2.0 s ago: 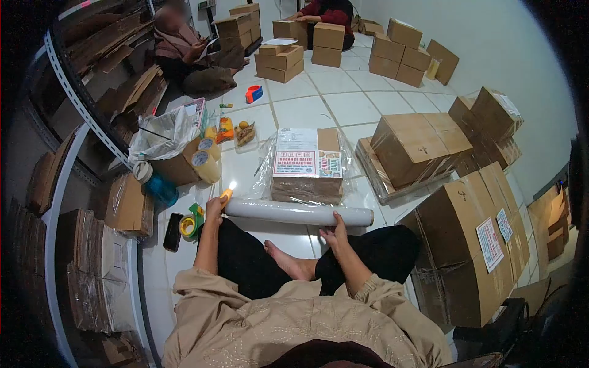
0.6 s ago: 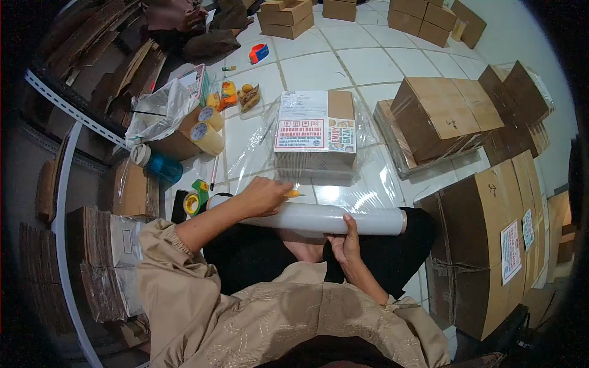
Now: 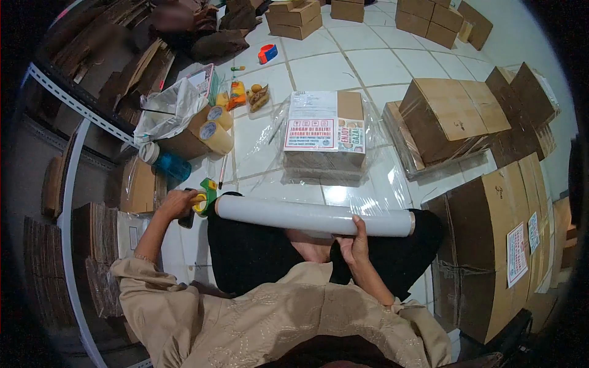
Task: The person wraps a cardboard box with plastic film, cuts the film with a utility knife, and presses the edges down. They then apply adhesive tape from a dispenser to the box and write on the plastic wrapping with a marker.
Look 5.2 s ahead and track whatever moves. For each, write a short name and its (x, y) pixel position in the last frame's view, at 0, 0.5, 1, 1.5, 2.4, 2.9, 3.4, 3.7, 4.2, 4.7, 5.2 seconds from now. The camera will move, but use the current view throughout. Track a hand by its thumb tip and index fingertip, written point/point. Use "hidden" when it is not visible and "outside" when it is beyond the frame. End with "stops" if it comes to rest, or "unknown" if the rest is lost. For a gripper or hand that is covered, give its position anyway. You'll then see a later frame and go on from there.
roll of plastic stretch film: (315, 217) (323, 219) (328, 221) (333, 229) (478, 356) (415, 302) (426, 279) stops
yellow utility knife: (199, 198) (374, 193) (324, 192) (401, 198) (196, 202) (202, 223) (207, 240) stops
left hand: (193, 204)/(196, 194) (361, 199)/(365, 189) (320, 200)/(323, 189) (392, 204)/(390, 193) (200, 206)/(198, 200) (208, 231)/(204, 231) (281, 190)/(285, 194) (267, 172)/(271, 174) (256, 177)/(260, 181) (241, 158)/(230, 153) (310, 98)/(299, 102)
right hand: (355, 219)/(351, 212) (357, 221)/(351, 213) (356, 224)/(354, 215) (356, 234)/(354, 222) outside/(510, 333) (408, 302)/(422, 301) (386, 225)/(385, 219) (362, 168)/(353, 170) (384, 172)/(378, 177) (385, 170)/(391, 170) (333, 154)/(355, 151)

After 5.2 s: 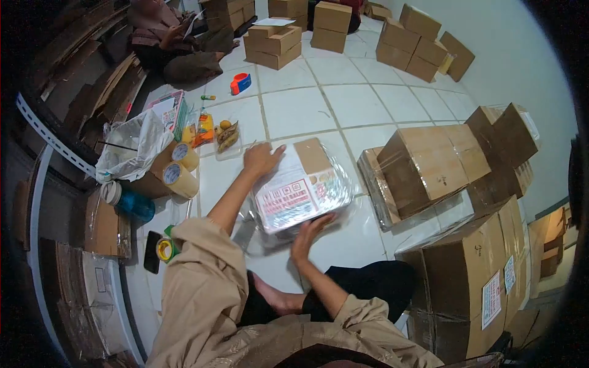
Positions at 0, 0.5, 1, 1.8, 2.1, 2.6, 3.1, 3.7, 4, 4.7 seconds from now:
left hand: (284, 151)/(271, 153) (267, 231)/(244, 202) (250, 239)/(241, 232) (281, 249)/(285, 252) (260, 255)/(262, 256) (268, 281)/(272, 279) (267, 226)/(275, 226) (263, 224)/(267, 228) (249, 231)/(255, 233) (240, 233)/(245, 232)
right hand: (307, 218)/(330, 211) (345, 220)/(353, 204) (311, 238)/(304, 251) (323, 239)/(319, 240) (336, 254)/(326, 252) (310, 253)/(305, 248) (297, 265)/(296, 260) (335, 226)/(328, 218) (326, 227)/(318, 226) (334, 243)/(331, 239)

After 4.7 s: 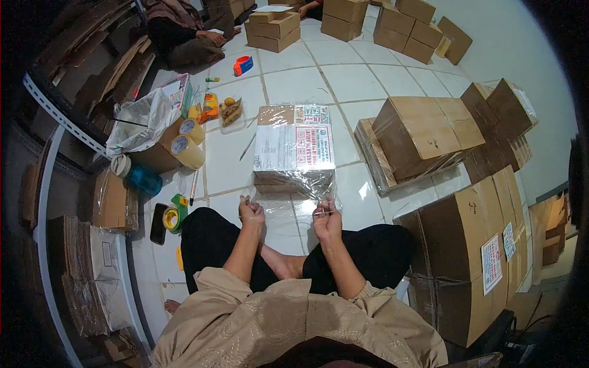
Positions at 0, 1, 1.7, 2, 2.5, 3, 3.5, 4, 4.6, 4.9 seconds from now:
left hand: (244, 196)/(248, 195) (255, 208)/(258, 209) (254, 224)/(261, 211) (245, 227)/(238, 220) (261, 212)/(260, 209) (286, 194)/(283, 192) (290, 193)/(286, 188) (303, 201)/(296, 182) (286, 215)/(266, 210) (278, 215)/(269, 212)
right hand: (332, 200)/(328, 196) (322, 222)/(341, 213) (331, 236)/(326, 219) (298, 217)/(288, 204) (276, 198)/(264, 185) (325, 194)/(336, 189) (311, 186)/(308, 186) (303, 172)/(298, 171) (316, 197)/(315, 199) (311, 211)/(314, 217)

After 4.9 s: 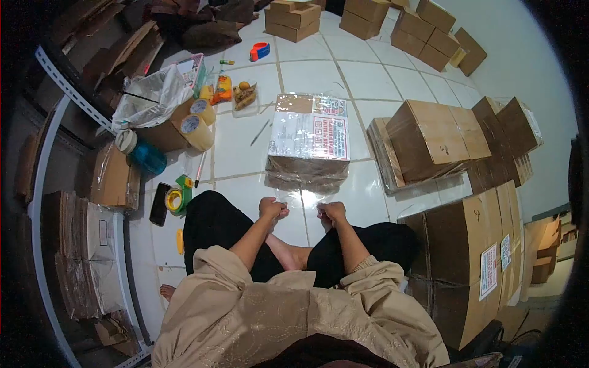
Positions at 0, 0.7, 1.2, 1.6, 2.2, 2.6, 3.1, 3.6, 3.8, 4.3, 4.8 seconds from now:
green and yellow tape dispenser: (179, 196) (179, 196) (176, 197) (177, 178) (219, 205) (216, 230) (167, 226) (229, 229) (247, 232) (261, 230) (252, 215)
roll of clear yellowish tape: (196, 132) (196, 132) (196, 132) (196, 132) (196, 132) (227, 178) (254, 207) (306, 224) stops
left hand: (286, 204)/(277, 200) (273, 176)/(277, 173) (198, 183)/(196, 177) (180, 186)/(176, 188) (218, 206)/(205, 216) (219, 235)/(204, 235) (162, 238)/(147, 240) (223, 239)/(201, 234) (244, 245)/(224, 233) (255, 241)/(232, 237) (250, 218)/(229, 219)
right hand: (319, 203)/(322, 209) (331, 194)/(325, 192) (340, 171)/(334, 175) (353, 187)/(351, 185) (253, 200)/(252, 177) (234, 199)/(225, 191) (256, 195)/(254, 191) (302, 224)/(304, 185) (309, 214)/(301, 185) (324, 211)/(318, 211) (346, 208)/(342, 207)

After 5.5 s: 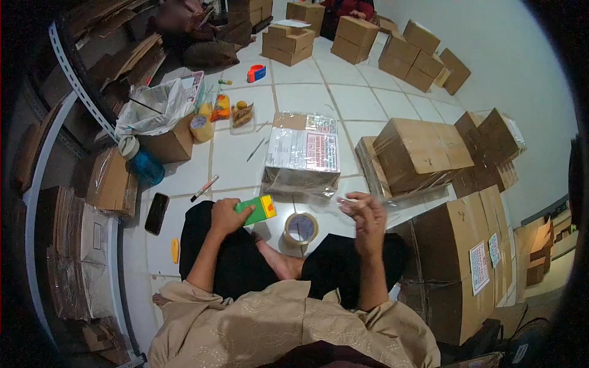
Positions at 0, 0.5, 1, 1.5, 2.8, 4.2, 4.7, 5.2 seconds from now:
green and yellow tape dispenser: (252, 211) (251, 205) (266, 220) (266, 220) (266, 220) (285, 219) (288, 228) (260, 214)
roll of clear yellowish tape: (300, 230) (300, 230) (300, 230) hidden (302, 228) (197, 142) stops
left hand: (249, 209)/(235, 212) (248, 209)/(237, 208) (293, 226)/(287, 204) (308, 228)/(312, 208) (293, 241)/(304, 231) (275, 229)/(272, 222) (280, 223)/(268, 227) (259, 222)/(246, 213)
right hand: (360, 200)/(353, 201) (337, 203)/(334, 196) (325, 211)/(316, 208) (327, 194)/(299, 188) (345, 198)/(337, 199) (320, 214)/(319, 211) (310, 226)/(304, 221) (335, 212)/(334, 210)

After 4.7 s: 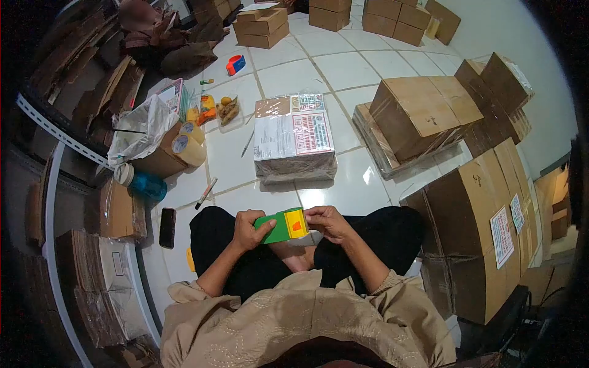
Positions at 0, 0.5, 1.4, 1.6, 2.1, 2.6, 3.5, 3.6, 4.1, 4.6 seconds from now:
labeled cardboard box in plastic film: (294, 137) (294, 137) (294, 137) (294, 137) (294, 137) (294, 137) (294, 137) (294, 137) (306, 144) (321, 153)
green and yellow tape dispenser: (280, 226) (252, 216) (231, 182) (231, 180) (230, 181) (228, 179) (208, 173) stops
left hand: (273, 222)/(263, 226) (254, 222)/(240, 216) (239, 191)/(227, 185) (240, 190)/(228, 185) (237, 191)/(226, 185) (237, 181)/(224, 182) (214, 183)/(207, 174) (220, 175)/(212, 167) (300, 191)/(288, 183) (337, 157)/(328, 147)
right hand: (307, 217)/(301, 213) (335, 195)/(334, 193) (342, 161)/(341, 158) (337, 161)/(344, 154) (279, 192)/(260, 182) (281, 183)/(263, 179) (255, 188)/(248, 180) (261, 199)/(250, 187) (341, 165)/(331, 164) (359, 192)/(354, 203)

